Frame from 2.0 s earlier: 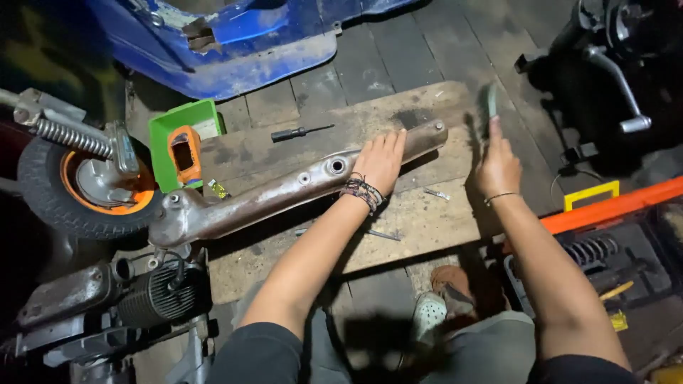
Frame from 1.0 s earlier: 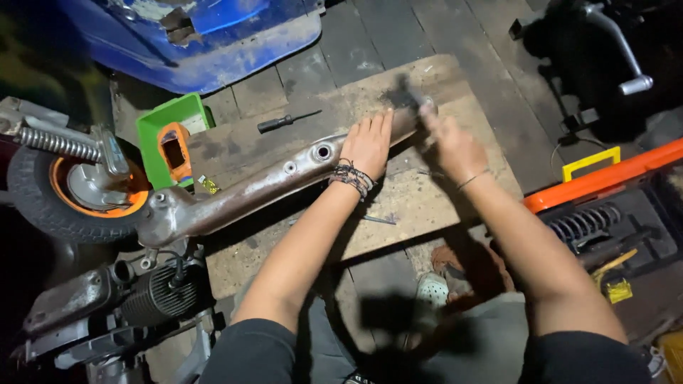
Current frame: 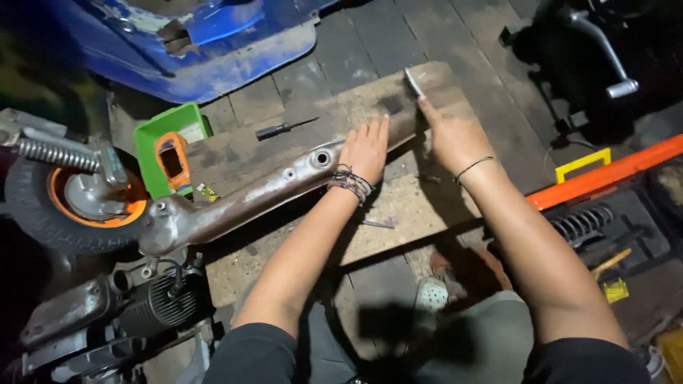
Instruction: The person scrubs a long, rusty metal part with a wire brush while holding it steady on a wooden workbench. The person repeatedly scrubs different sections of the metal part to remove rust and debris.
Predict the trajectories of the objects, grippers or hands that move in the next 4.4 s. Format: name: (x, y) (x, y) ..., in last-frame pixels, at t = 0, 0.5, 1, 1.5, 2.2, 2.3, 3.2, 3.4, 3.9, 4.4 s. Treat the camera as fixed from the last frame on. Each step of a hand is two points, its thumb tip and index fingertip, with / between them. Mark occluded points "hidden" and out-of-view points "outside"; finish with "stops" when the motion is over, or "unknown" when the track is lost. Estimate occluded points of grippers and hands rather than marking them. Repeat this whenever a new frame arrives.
wire brush: (414, 90) (442, 85) (443, 98) (432, 88) (415, 98) (436, 85) (419, 98) (440, 79) (441, 84) (424, 91)
right hand: (440, 132)/(418, 102) (458, 125)/(450, 91) (456, 141)/(451, 110) (446, 131)/(442, 107) (437, 150)/(424, 114) (450, 134)/(442, 101) (442, 144)/(426, 111) (453, 125)/(446, 90) (455, 142)/(447, 97) (432, 136)/(428, 104)

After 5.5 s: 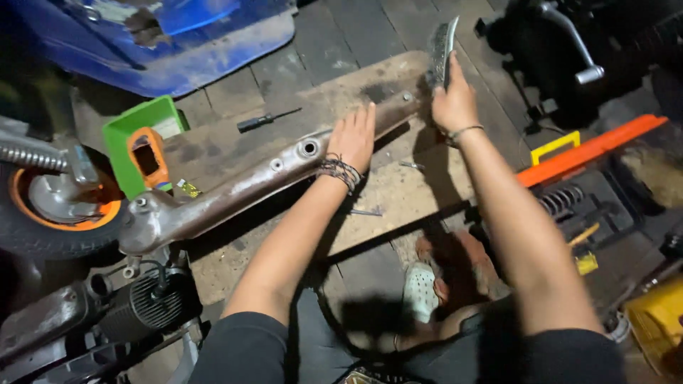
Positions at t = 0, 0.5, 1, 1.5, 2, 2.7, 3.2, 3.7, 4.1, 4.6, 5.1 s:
wire brush: (444, 55) (431, 106) (426, 124) (438, 114) (424, 122) (424, 125) (419, 129) (432, 128) (416, 127) (432, 116) (405, 137)
right hand: (441, 87)/(454, 50) (398, 136)/(431, 109) (396, 145)/(424, 124) (407, 134)/(440, 115) (402, 140)/(420, 125) (383, 141)/(413, 122) (392, 151)/(420, 133) (399, 150)/(422, 135) (394, 146)/(423, 128) (390, 151)/(416, 133) (382, 160)/(409, 140)

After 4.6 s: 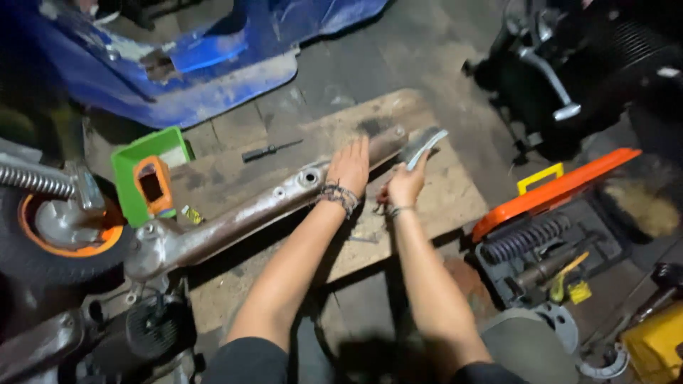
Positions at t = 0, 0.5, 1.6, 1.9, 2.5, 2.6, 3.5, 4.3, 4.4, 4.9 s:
wire brush: (423, 148) (399, 167) (438, 141) (417, 149) (425, 153) (411, 155) (439, 148) (407, 140) (422, 150) (426, 146)
right hand: (384, 180)/(408, 163) (377, 188)/(402, 169) (425, 151)/(446, 137) (405, 164)/(421, 149) (404, 166)/(417, 157) (396, 170)/(409, 160) (421, 164)/(442, 152) (396, 168)/(411, 146) (410, 165)/(426, 149) (411, 171)/(425, 155)

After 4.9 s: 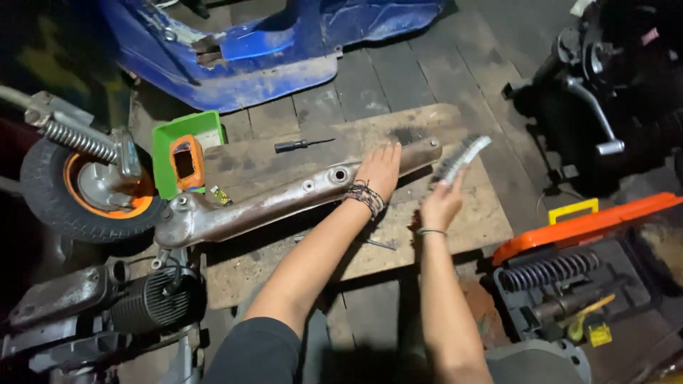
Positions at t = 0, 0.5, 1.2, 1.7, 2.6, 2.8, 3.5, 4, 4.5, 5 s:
wire brush: (460, 161) (454, 157) (411, 150) (430, 146) (419, 145) (401, 145) (392, 155) (408, 148) (450, 147) (457, 153)
left hand: (392, 165)/(398, 144) (392, 167)/(399, 146) (354, 201)/(335, 147) (346, 211)/(334, 154) (344, 176)/(331, 153) (353, 206)/(329, 155) stops
right hand: (441, 183)/(458, 170) (438, 182)/(452, 166) (409, 184)/(418, 158) (427, 186)/(431, 155) (436, 183)/(422, 149) (416, 190)/(404, 149) (421, 193)/(400, 162) (425, 192)/(421, 173) (440, 181)/(449, 153) (449, 183)/(458, 155)

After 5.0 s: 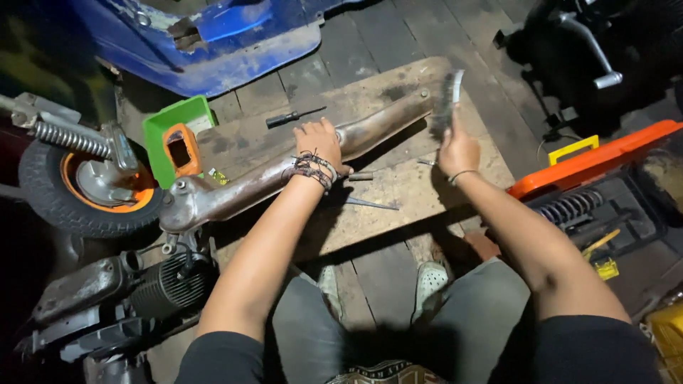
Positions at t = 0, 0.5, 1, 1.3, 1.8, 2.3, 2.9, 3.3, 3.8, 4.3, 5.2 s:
wire brush: (451, 100) (390, 114) (394, 116) (470, 92) (462, 75) (448, 83) (430, 128) (433, 127) (427, 139) (398, 145) (394, 165)
left hand: (349, 171)/(322, 121) (351, 171)/(324, 121) (351, 171)/(324, 121) (349, 171)/(324, 122) (355, 173)/(327, 114) (350, 171)/(327, 116) (341, 155)/(329, 134) (335, 140)/(330, 137) stops
right hand: (446, 133)/(452, 102) (393, 155)/(399, 118) (402, 159)/(403, 125) (467, 125)/(482, 92) (472, 107)/(469, 90) (457, 108)/(457, 97) (410, 149)/(435, 133) (402, 150)/(423, 135) (406, 148)/(420, 134) (387, 167)/(402, 147) (378, 174)/(394, 160)

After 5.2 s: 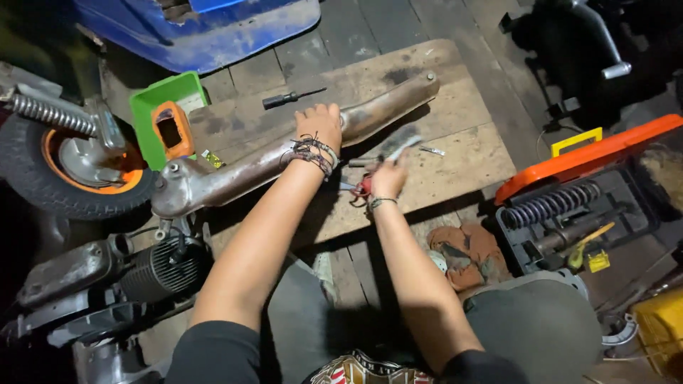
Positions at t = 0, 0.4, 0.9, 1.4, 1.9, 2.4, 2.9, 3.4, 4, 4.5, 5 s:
wire brush: (397, 149) (407, 137) (382, 110) (450, 88) (436, 70) (406, 81) (363, 109) (359, 79) (340, 119) (341, 86) (372, 85)
long rusty metal part: (290, 150) (287, 152) (289, 152) (290, 151) (293, 148) (298, 149) (297, 145) stops
left hand: (337, 120)/(331, 120) (333, 124)/(329, 120) (336, 124)/(331, 120) (337, 125)/(331, 119) (344, 118)/(331, 111) (307, 157)/(287, 127) (306, 150)/(292, 128) (306, 150)/(291, 132) (306, 143)/(289, 124) (307, 152)/(295, 136) (307, 148)/(293, 133)
right hand: (380, 158)/(397, 144) (392, 159)/(412, 141) (378, 149)/(386, 120) (444, 119)/(450, 87) (446, 111)/(440, 74) (422, 120)/(413, 84) (388, 141)/(375, 106) (370, 109)/(370, 74) (367, 152)/(351, 109) (354, 124)/(350, 85) (382, 118)/(379, 84)

